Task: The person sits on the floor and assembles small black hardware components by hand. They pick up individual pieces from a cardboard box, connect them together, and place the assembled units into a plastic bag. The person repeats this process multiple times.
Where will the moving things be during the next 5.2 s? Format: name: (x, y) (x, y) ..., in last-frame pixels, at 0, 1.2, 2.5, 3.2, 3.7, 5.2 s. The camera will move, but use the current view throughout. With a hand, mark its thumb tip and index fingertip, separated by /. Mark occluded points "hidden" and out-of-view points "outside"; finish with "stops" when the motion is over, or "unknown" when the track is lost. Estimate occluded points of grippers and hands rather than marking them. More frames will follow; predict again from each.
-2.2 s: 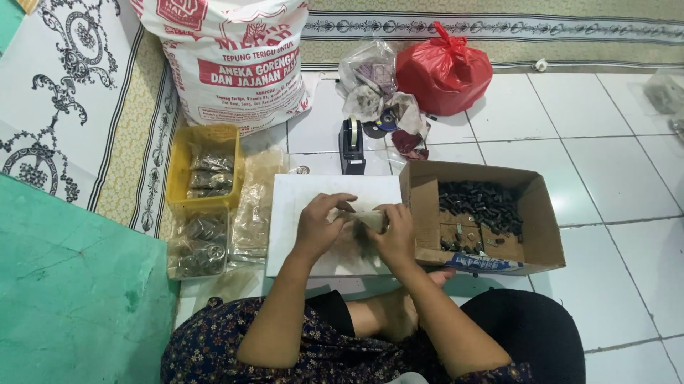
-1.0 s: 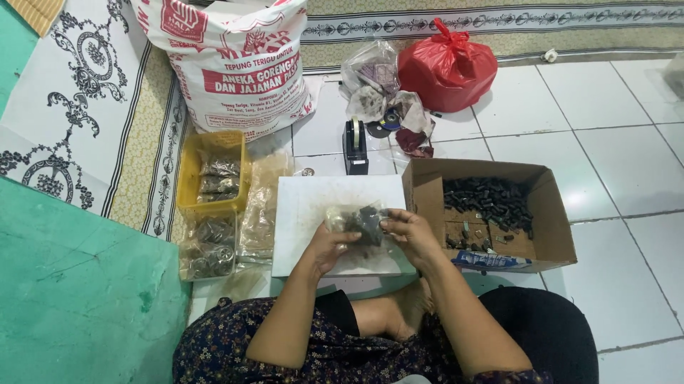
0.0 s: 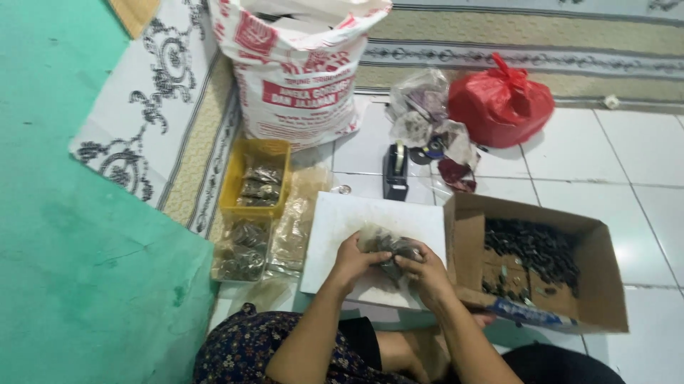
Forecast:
clear plastic bag of black parts: (387, 250) (256, 175) (260, 198) stops
left hand: (396, 255)/(378, 236) (243, 191)/(233, 173) (450, 252)/(444, 244) (480, 277)/(480, 279) (502, 279)/(507, 268) (499, 270)/(495, 257)
right hand: (395, 260)/(402, 241) (276, 185)/(278, 189) (524, 253)/(525, 244) (505, 287)/(504, 283) (507, 281)/(507, 274) (512, 252)/(511, 246)

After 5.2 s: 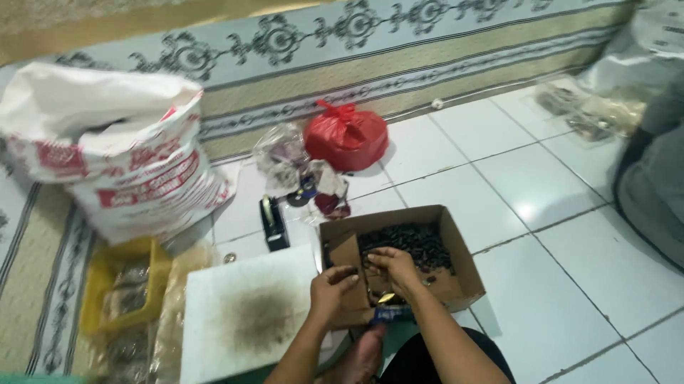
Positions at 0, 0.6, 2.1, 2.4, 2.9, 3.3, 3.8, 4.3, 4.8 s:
small black hardware component: (367, 259) (299, 308) (305, 315) (300, 306) stops
left hand: (357, 279)/(354, 268) (302, 316)/(296, 305) (307, 319)/(303, 311) (297, 310)/(297, 303) (299, 312)/(296, 304) (297, 315)/(294, 297) (379, 277)/(380, 276) (380, 270)/(378, 270) (374, 276)/(372, 269)
right hand: (369, 257)/(369, 252) (302, 304)/(303, 297) (307, 318)/(310, 311) (308, 305)/(308, 300) (309, 305)/(303, 300) (338, 273)/(336, 264) (403, 262)/(405, 254) (400, 266)/(401, 271) (394, 276)/(393, 278)

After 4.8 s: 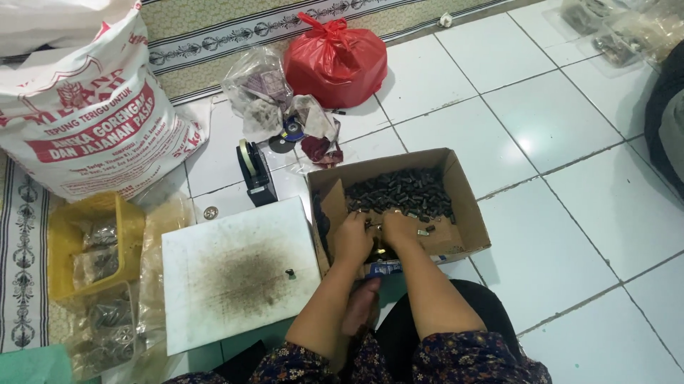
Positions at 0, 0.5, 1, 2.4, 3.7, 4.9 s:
small black hardware component: hidden hidden (356, 235) (320, 284) (283, 245) (289, 261)
left hand: (368, 228)/(366, 220) (363, 231)/(362, 221) (344, 256)/(339, 246) (321, 287)/(316, 275) (284, 248)/(280, 240) (287, 254)/(286, 251)
right hand: (389, 225)/(388, 226) (377, 233)/(382, 227) (353, 240)/(359, 227) (327, 285)/(323, 270) (291, 249)/(288, 237) (294, 267)/(299, 259)

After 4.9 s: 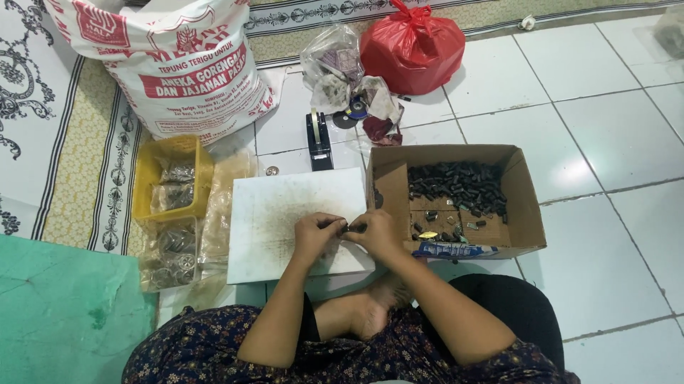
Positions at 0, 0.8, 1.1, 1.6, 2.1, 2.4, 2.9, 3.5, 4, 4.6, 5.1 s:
small black hardware component: hidden hidden hidden hidden hidden hidden (423, 212) (421, 207) (416, 200) (356, 237) (358, 247)
left hand: (344, 221)/(341, 219) (342, 221)/(341, 218) (342, 221)/(341, 217) (341, 197)/(340, 190) (417, 223)/(418, 218) (417, 220)/(419, 211) (423, 213)/(425, 204) (418, 215)/(416, 210) (402, 222)/(393, 209) (358, 244)/(348, 234) (358, 250)/(353, 241)
right hand: (347, 235)/(353, 228) (349, 232)/(350, 227) (348, 234)/(351, 227) (408, 202)/(410, 192) (419, 225)/(421, 220) (422, 213)/(423, 208) (425, 208)/(426, 208) (421, 209)/(421, 205) (416, 198)/(420, 194) (363, 237)/(357, 227) (365, 251)/(359, 239)

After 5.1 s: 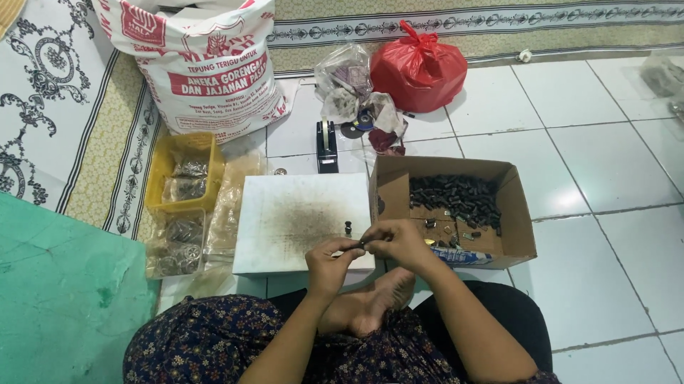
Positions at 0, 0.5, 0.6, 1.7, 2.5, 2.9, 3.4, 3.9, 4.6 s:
small black hardware component: (362, 244) (368, 249) (368, 249) (342, 211) stops
left hand: (361, 248)/(357, 240) (367, 253)/(365, 244) (367, 254)/(364, 245) (337, 210)/(339, 202) (337, 215)/(343, 205) (357, 207)/(362, 191) (414, 231)/(415, 232) (414, 229)/(416, 220) (409, 212)/(411, 209)
right hand: (368, 249)/(363, 237) (371, 255)/(370, 242) (370, 255)/(370, 242) (347, 211)/(347, 206) (351, 217)/(350, 210) (390, 189)/(387, 180) (440, 221)/(438, 214) (432, 222)/(430, 214) (419, 226)/(418, 221)

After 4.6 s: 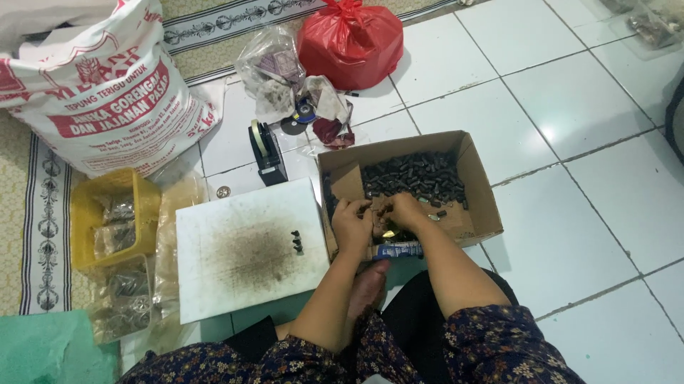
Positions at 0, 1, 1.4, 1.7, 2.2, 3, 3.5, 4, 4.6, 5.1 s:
small black hardware component: (385, 209) (311, 268) (306, 267) (307, 269) (320, 272) (299, 238) (290, 218) (292, 224) stops
left hand: (367, 210)/(368, 205) (317, 281)/(307, 269) (307, 277)/(300, 268) (304, 274)/(297, 268) (317, 280)/(312, 273) (294, 248)/(291, 237) (277, 228)/(279, 211) (276, 231)/(280, 213) (374, 223)/(380, 216) (369, 226)/(370, 220)
right hand: (385, 217)/(383, 211) (309, 268)/(311, 260) (308, 267)/(310, 259) (309, 271)/(309, 265) (322, 278)/(321, 270) (303, 250)/(302, 237) (296, 219)/(290, 215) (299, 223)/(295, 218) (385, 198)/(387, 186) (373, 222)/(373, 220)

